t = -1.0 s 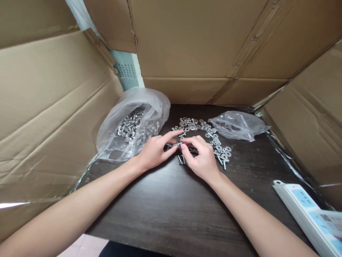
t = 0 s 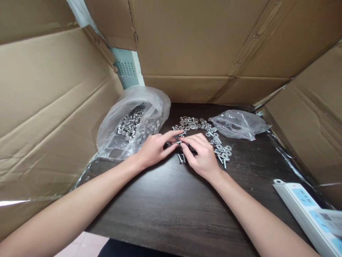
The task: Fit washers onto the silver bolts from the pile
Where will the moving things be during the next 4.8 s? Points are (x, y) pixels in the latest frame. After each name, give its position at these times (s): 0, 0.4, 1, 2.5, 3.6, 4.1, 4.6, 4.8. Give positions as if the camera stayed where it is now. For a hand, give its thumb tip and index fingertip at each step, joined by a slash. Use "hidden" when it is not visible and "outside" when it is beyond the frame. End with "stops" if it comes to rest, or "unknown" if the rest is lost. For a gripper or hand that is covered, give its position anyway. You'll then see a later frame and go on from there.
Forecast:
left hand: (177, 145)/(183, 132) (178, 146)/(184, 132) (177, 145)/(183, 131) (179, 148)/(186, 134) (183, 152)/(182, 145) (181, 149)/(181, 144) stops
right hand: (183, 144)/(178, 141) (183, 144)/(179, 144) (176, 152)/(188, 162) (184, 148)/(186, 153) (185, 145)/(186, 150) stops

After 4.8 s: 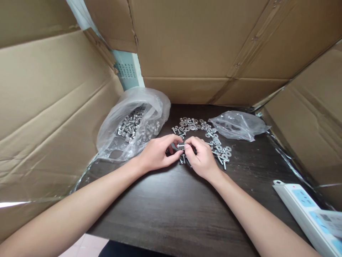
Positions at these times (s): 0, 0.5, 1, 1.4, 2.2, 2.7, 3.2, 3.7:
right hand: (186, 145)/(186, 150) (185, 145)/(185, 149) (182, 148)/(182, 147) (182, 146)/(181, 150) (182, 147)/(181, 148) (182, 148)/(181, 145) (181, 146)/(182, 149) (182, 148)/(181, 146)

